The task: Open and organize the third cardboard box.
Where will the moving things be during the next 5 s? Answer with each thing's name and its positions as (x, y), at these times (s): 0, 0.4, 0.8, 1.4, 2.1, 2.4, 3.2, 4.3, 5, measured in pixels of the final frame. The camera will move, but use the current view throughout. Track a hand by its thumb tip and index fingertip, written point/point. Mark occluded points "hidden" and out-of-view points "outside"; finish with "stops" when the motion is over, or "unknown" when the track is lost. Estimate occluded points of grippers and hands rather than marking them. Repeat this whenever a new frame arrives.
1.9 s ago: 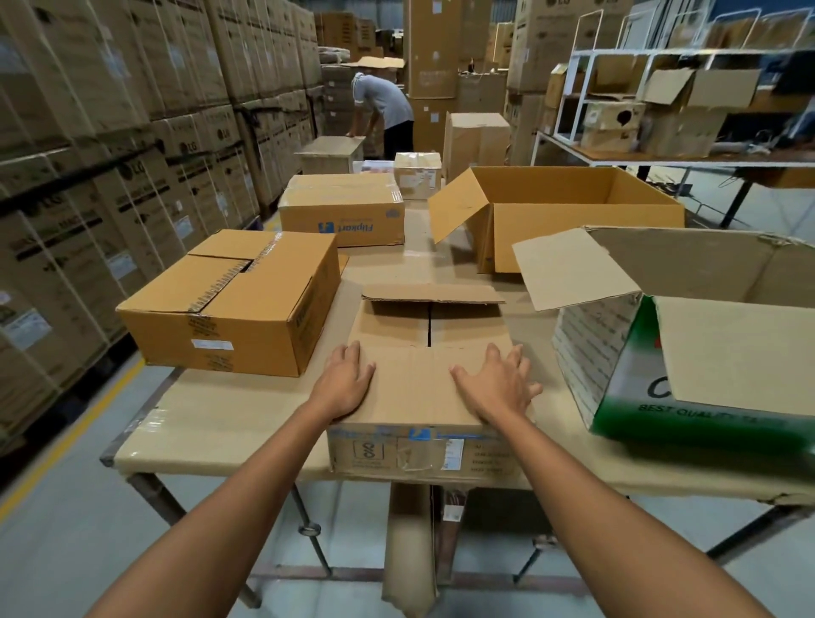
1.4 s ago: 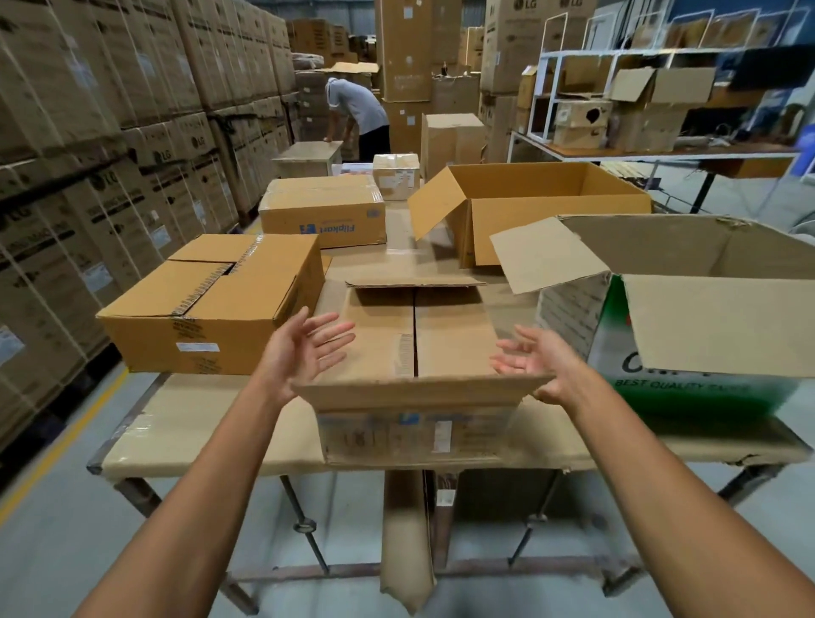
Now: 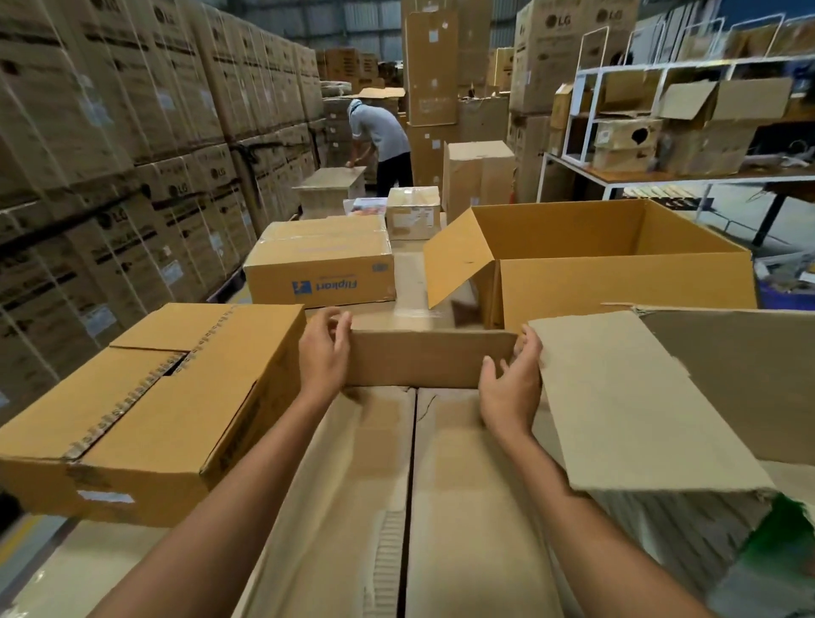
tan cardboard box with torn flaps: (414, 478) (409, 503) (415, 499) (418, 493) (419, 469) (434, 479) (428, 469) stops
left hand: (348, 312)/(338, 305) (389, 367)/(375, 387) (409, 406)/(385, 380) (304, 424)/(311, 420) (244, 539)/(211, 503) (306, 572)/(266, 547) (258, 554)/(258, 556) (292, 587)/(250, 537) outside
right hand: (490, 356)/(526, 323) (446, 393)/(468, 368) (462, 410)/(464, 395) (374, 569)/(447, 492) (422, 581)/(466, 520) (441, 590)/(487, 512) (570, 464)/(561, 431) (514, 604)/(544, 572) outside

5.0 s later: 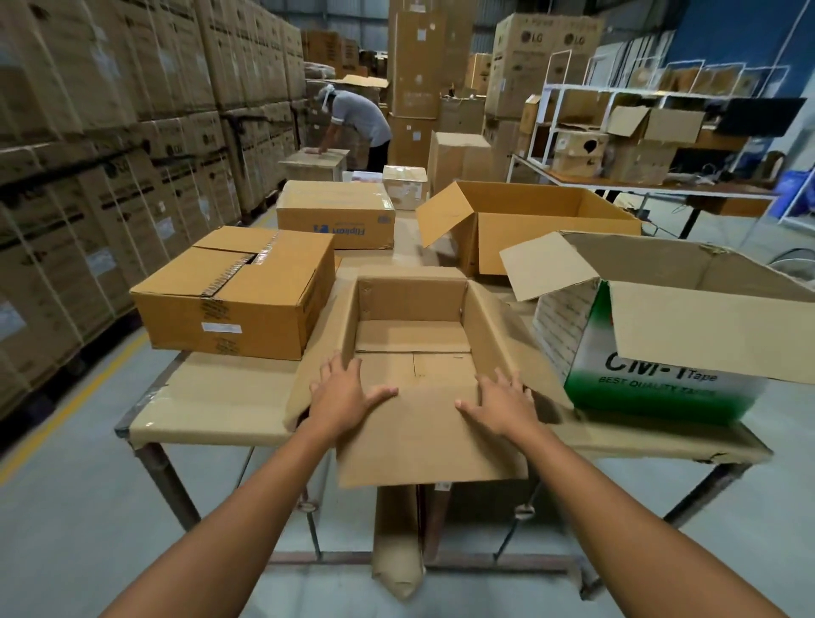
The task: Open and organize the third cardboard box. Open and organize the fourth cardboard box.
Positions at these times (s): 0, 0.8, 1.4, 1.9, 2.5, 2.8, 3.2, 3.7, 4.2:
tan cardboard box with torn flaps: (416, 370) (282, 292) stops
left hand: (399, 382)/(359, 355) outside outside outside outside outside (46, 284)/(62, 270) (187, 237)/(196, 224) (225, 246)/(231, 242)
right hand: (454, 401)/(477, 373) outside/(397, 606) outside outside outside/(25, 390) (31, 364)/(68, 344) (94, 284)/(118, 268) (219, 240)/(240, 231) (271, 261)/(305, 268)

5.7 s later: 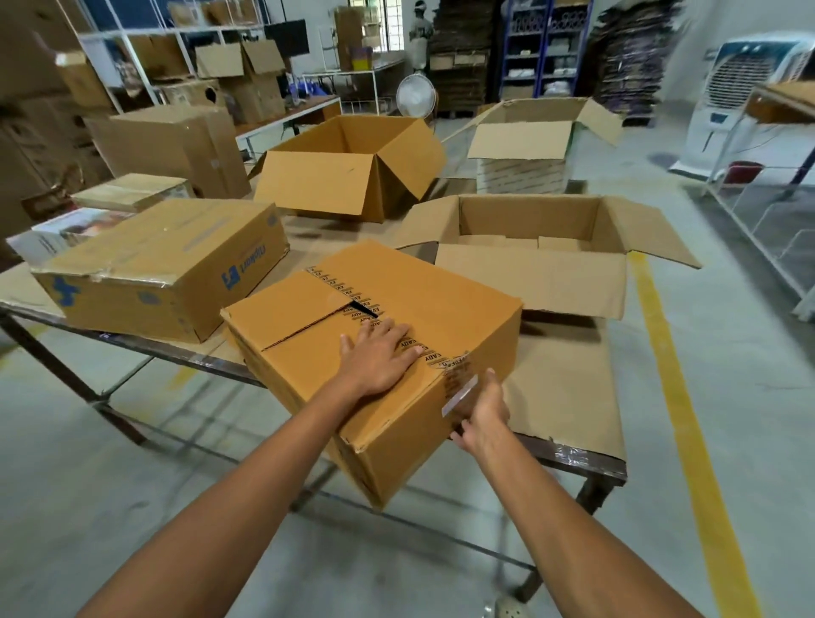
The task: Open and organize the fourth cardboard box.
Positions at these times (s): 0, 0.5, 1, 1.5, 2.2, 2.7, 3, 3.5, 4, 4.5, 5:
orange Eveready cardboard box: (376, 357) (370, 315) (349, 248) (321, 309) (348, 338) (358, 328) (359, 329) (356, 329) (372, 357) (370, 348) (344, 340)
left hand: (421, 344)/(408, 323) (369, 267)/(366, 258) (219, 194)/(272, 211) (164, 306)/(233, 320) (248, 346)/(267, 357) (292, 347)/(269, 329) (285, 330)/(262, 310) (267, 251)/(298, 276) (386, 361)/(383, 343) (360, 289)/(335, 300) (235, 340)/(213, 335)
right hand: (485, 368)/(468, 394) (465, 291)/(429, 307) (366, 166)/(380, 162) (337, 319)/(350, 278) (338, 356)/(358, 321) (357, 344)/(370, 315) (368, 342)/(381, 303) (369, 224)/(392, 249) (429, 336)/(443, 333) (372, 343)/(409, 320) (368, 359)/(407, 311)

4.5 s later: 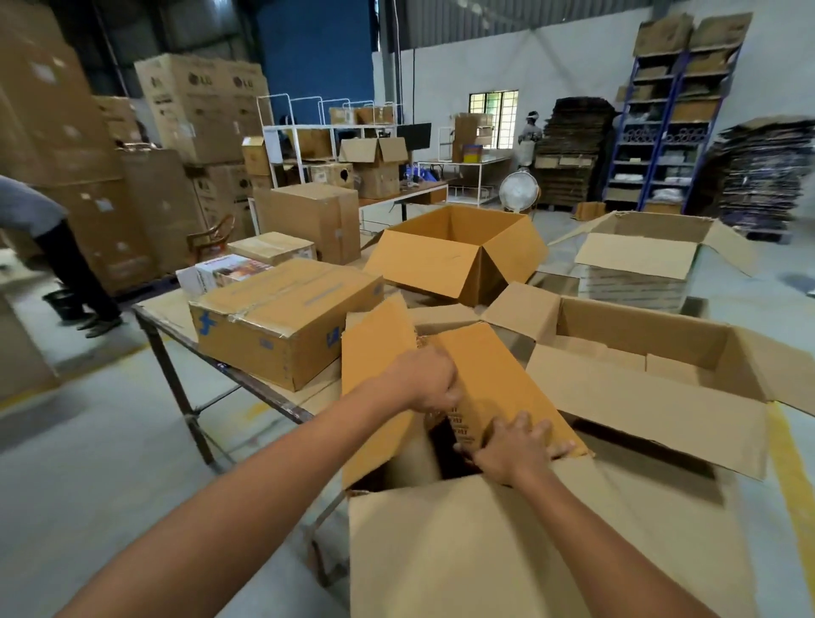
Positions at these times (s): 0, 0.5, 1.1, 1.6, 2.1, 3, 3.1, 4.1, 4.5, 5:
orange Eveready cardboard box: (452, 446) (429, 428) (438, 429) (421, 417) (428, 417) (440, 402) (442, 406) (459, 401) (465, 400) (463, 394)
left hand: (459, 389)/(433, 395) (333, 411)/(313, 400) (346, 428)/(350, 421) (330, 415)/(331, 414) (316, 433)/(326, 426) (330, 434)/(337, 419) (344, 437)/(356, 424) (429, 446)/(402, 442) (409, 452)/(406, 447) outside/(321, 559)
right hand: (456, 442)/(495, 424) (449, 458)/(494, 414) (457, 469)/(496, 420) (531, 331)/(525, 323) (526, 420)/(569, 430) (554, 405)/(556, 394) (546, 409)/(557, 399) (500, 447)/(517, 432) (482, 489)/(503, 459) outside/(469, 578)

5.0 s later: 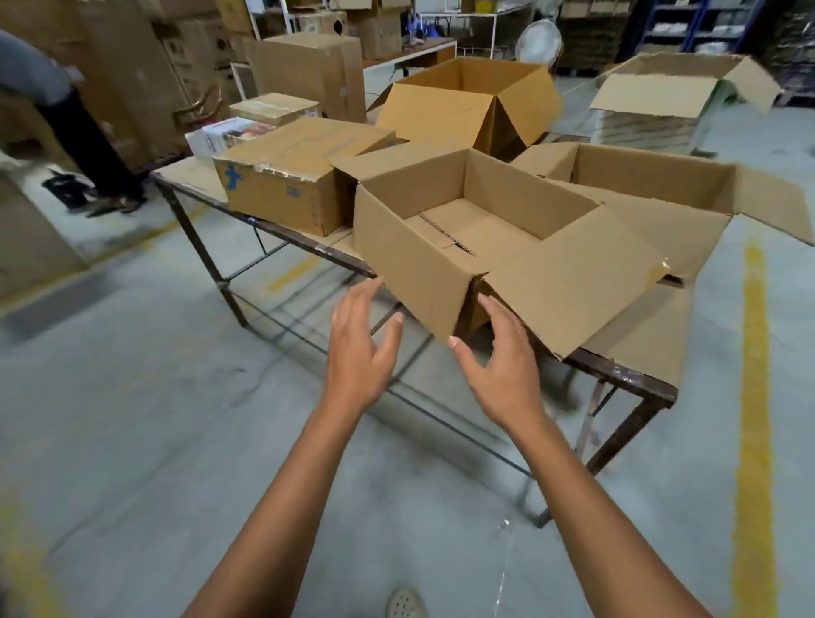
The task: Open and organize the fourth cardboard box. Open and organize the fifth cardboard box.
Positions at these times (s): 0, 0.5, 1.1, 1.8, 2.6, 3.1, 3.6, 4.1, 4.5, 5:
brown Flipkart cardboard box: (299, 168) (299, 168) (299, 168) (299, 168) (287, 162) (274, 158) (257, 164) (250, 161) stops
left hand: (397, 311)/(383, 278) (268, 379)/(256, 350) (166, 299)/(159, 279) (218, 176)/(214, 160) (289, 162)/(297, 155) (276, 164)/(293, 154) (267, 171)/(276, 164) (248, 177)/(273, 171) (268, 181)/(284, 175) (259, 160)/(274, 158)
right hand: (453, 336)/(481, 295) (339, 364)/(361, 326) (216, 293)/(236, 268) (253, 173)/(268, 159) (297, 163)/(311, 160) (259, 163)/(298, 160) (236, 182)/(273, 175) (243, 190)/(282, 190) (291, 199)/(288, 205) (288, 215)/(278, 224)

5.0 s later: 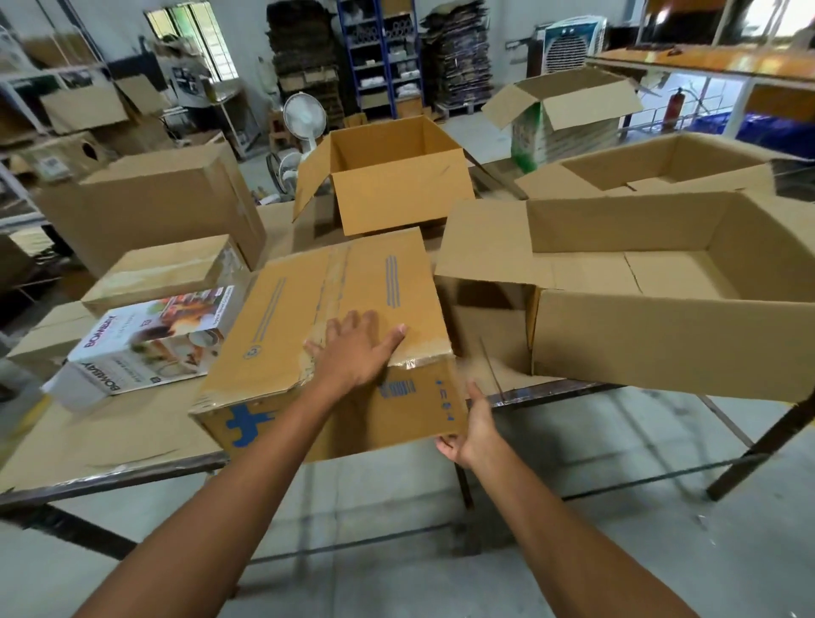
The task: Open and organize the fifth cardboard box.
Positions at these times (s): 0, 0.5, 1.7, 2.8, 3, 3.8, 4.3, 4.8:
brown Flipkart cardboard box: (334, 344) (317, 281) (326, 285) (345, 338) (349, 335) (323, 346) (321, 355) (347, 377)
left hand: (404, 325)/(375, 311) (254, 226)/(294, 243) (226, 259)/(251, 261) (234, 351)/(240, 352) (255, 334)/(254, 325) (196, 283)/(210, 280) (223, 363)/(242, 356) (275, 416)/(265, 398)
right hand: (463, 375)/(435, 398) (381, 224)/(378, 238) (313, 188)/(297, 181) (339, 335)/(363, 316) (351, 330)/(370, 313) (437, 278)/(448, 282) (440, 321)/(437, 332) (425, 389)/(435, 364)

